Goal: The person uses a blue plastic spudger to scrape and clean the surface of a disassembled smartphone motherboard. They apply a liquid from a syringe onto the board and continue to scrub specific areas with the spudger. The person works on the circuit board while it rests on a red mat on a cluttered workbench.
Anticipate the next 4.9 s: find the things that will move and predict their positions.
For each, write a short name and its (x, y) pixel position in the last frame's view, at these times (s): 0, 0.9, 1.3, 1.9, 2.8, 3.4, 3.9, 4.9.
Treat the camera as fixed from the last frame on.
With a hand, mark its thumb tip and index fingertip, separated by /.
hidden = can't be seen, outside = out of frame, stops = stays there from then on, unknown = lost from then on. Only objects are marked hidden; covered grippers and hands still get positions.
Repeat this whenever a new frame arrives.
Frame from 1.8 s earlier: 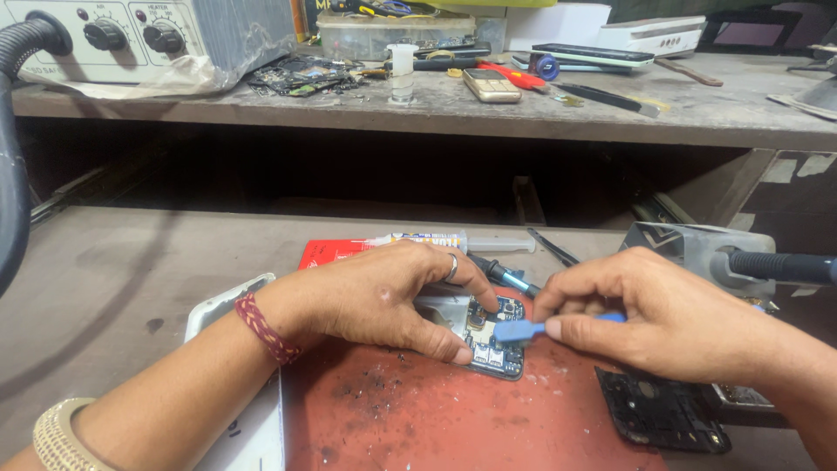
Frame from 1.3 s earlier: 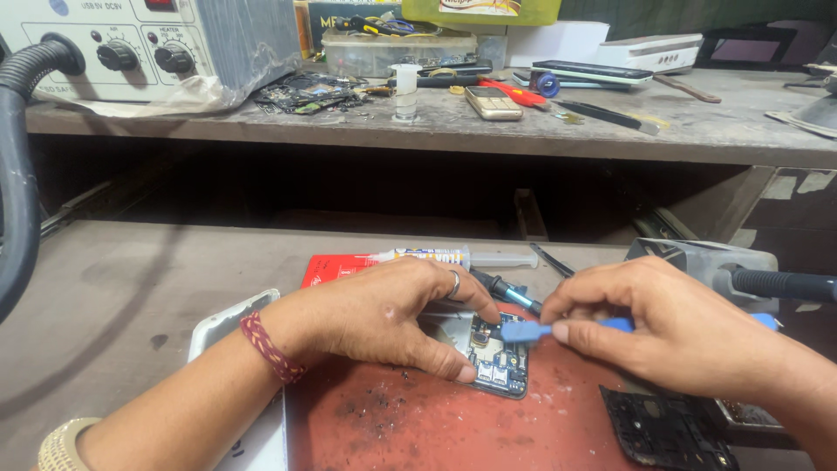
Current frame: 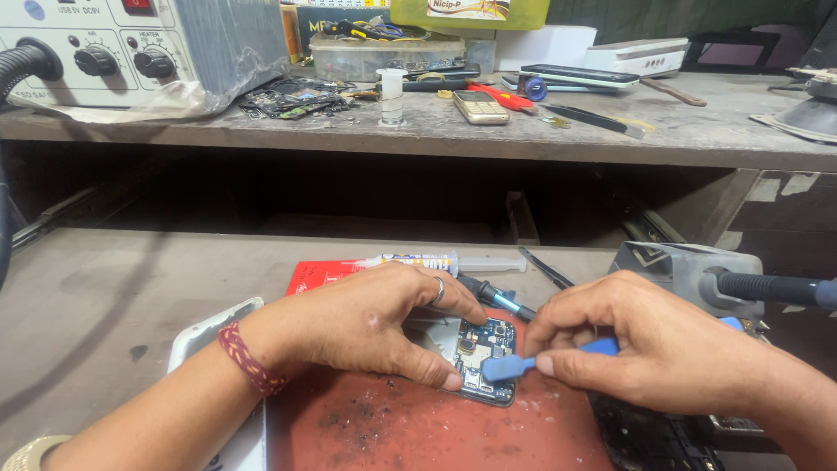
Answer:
blue plastic spudger: (602, 347) (605, 337) (601, 346) (603, 332) (601, 326) (602, 328) (600, 326) (601, 319)
left hand: (452, 392)/(485, 324) (450, 392)/(480, 325) (450, 393)/(482, 326) (455, 396)/(490, 327) (450, 395)/(482, 326) (444, 403)/(495, 269) stops
right hand: (537, 370)/(524, 364) (549, 354)/(534, 340) (538, 372)/(528, 360) (537, 346)/(529, 336) (545, 337)/(535, 322) (545, 342)/(539, 333) (545, 336)/(539, 324) (539, 330)/(532, 315)

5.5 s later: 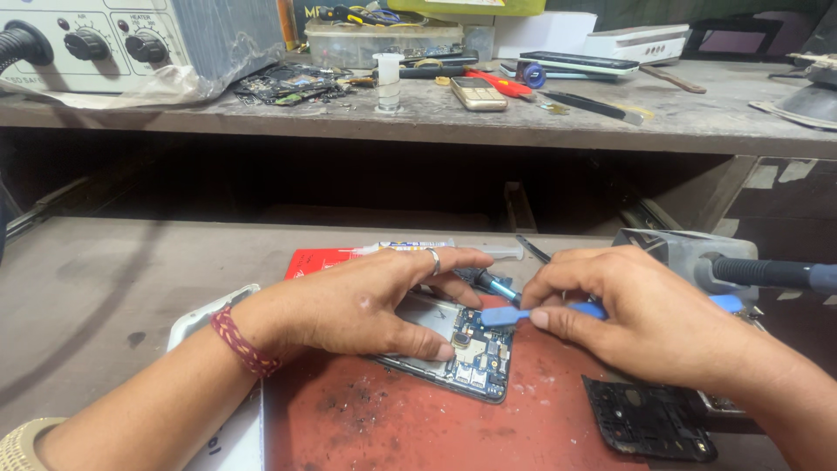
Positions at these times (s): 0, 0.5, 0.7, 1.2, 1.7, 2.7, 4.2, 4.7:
blue plastic spudger: (591, 310) (595, 294) (572, 302) (571, 303) (580, 300) (588, 296) (629, 322) (631, 332)
disassembled smartphone with exposed motherboard: (439, 332) (431, 349) (428, 349) (431, 348) (432, 348) (429, 345) (473, 339) (477, 337)
left hand: (448, 363)/(491, 254) (443, 345)/(486, 252) (444, 346)/(484, 250) (442, 346)/(480, 251) (443, 345)/(484, 253) (424, 311)/(468, 265) (478, 293)/(502, 277) (475, 288)/(506, 284)
right hand: (535, 323)/(527, 312) (530, 304)/(519, 288) (521, 318)/(508, 304) (506, 315)/(502, 303) (528, 310)/(518, 300) (536, 305)/(525, 290) (571, 327)/(555, 316) (575, 336)/(560, 322)

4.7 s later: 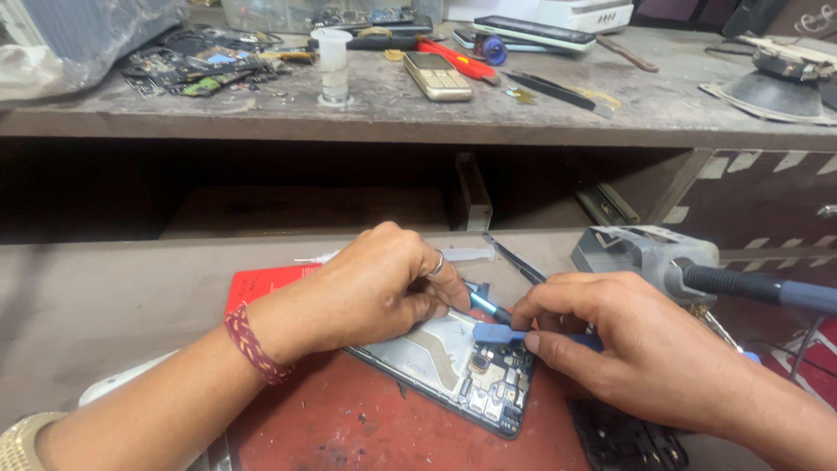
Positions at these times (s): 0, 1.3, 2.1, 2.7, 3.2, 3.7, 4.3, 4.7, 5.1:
blue plastic spudger: (591, 343) (586, 349) (586, 340) (596, 326) (605, 321) (608, 317) (592, 325) (596, 331) (600, 330)
teal and black precision screwdriver: (493, 310) (493, 310) (493, 310) (493, 310) (493, 310) (518, 289) (506, 308) stops
left hand: (437, 306)/(469, 301) (426, 303)/(464, 309) (444, 333)/(467, 308) stops
right hand: (538, 350)/(522, 332) (524, 355)/(510, 340) (526, 350)/(512, 339) (549, 339)/(516, 316) (555, 343)/(517, 311) (564, 331)/(526, 303) (547, 341)/(508, 312) (541, 343)/(498, 313) (554, 343)/(508, 311)

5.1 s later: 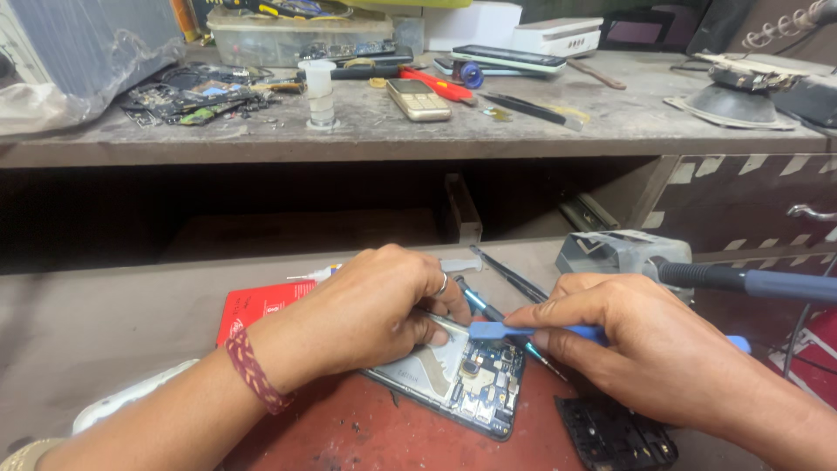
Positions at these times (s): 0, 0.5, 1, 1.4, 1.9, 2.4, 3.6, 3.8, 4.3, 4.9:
teal and black precision screwdriver: (497, 315) (513, 296) stops
right hand: (546, 349)/(500, 321) (565, 335)/(520, 309) (537, 347)/(504, 322) (542, 349)/(490, 317) (532, 344)/(495, 317) (527, 342)/(516, 328) (521, 342)/(517, 336) (511, 333)/(500, 323) (516, 352)/(514, 345) (524, 351)/(517, 346)

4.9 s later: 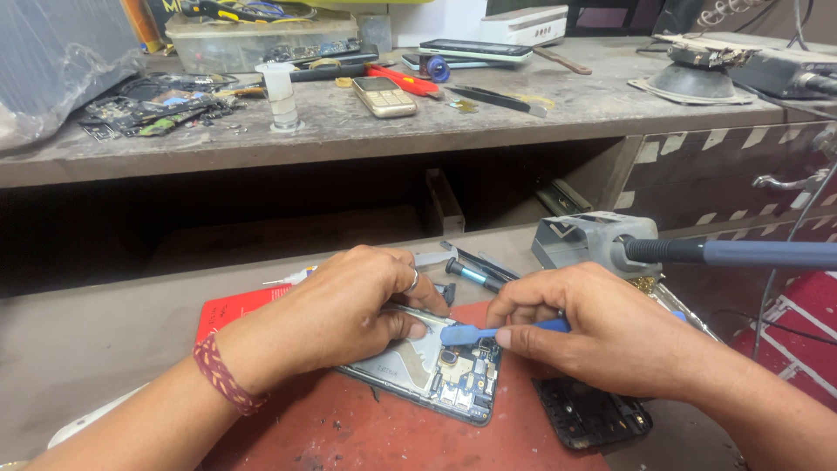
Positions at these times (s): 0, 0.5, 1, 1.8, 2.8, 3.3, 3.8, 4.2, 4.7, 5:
blue plastic spudger: (556, 326) (556, 321) (553, 321) (548, 320) (547, 320) (548, 320) (551, 312) stops
right hand: (500, 338)/(494, 333) (495, 333)/(491, 337) (492, 331)/(489, 327) (490, 334)/(487, 323) (490, 333)/(486, 323) (494, 332)/(494, 322) (490, 321)/(484, 312) (493, 325)/(489, 316) (488, 322)/(488, 307) (501, 323)/(489, 309)

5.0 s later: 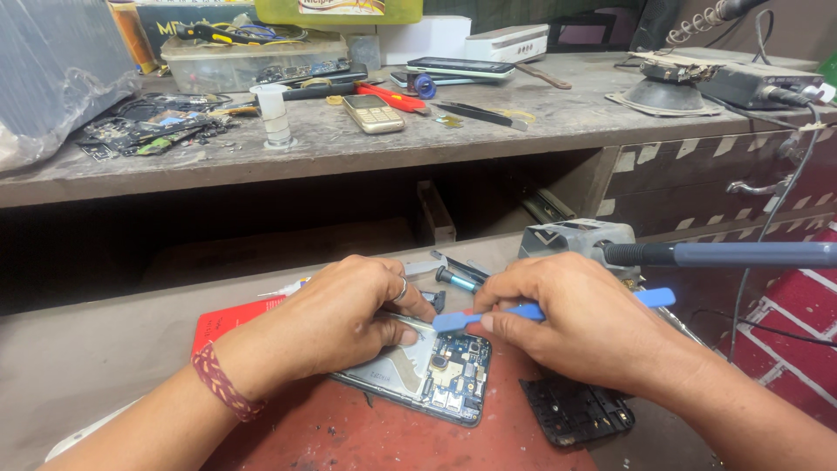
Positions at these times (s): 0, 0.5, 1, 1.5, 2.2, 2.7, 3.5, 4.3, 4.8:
right hand: (490, 327)/(479, 315) (480, 332)/(481, 321) (476, 339)/(465, 323) (478, 327)/(474, 314) (482, 327)/(478, 319) (484, 323)/(479, 313) (469, 337)/(463, 327) (477, 336)/(472, 327) (492, 329)/(490, 319)

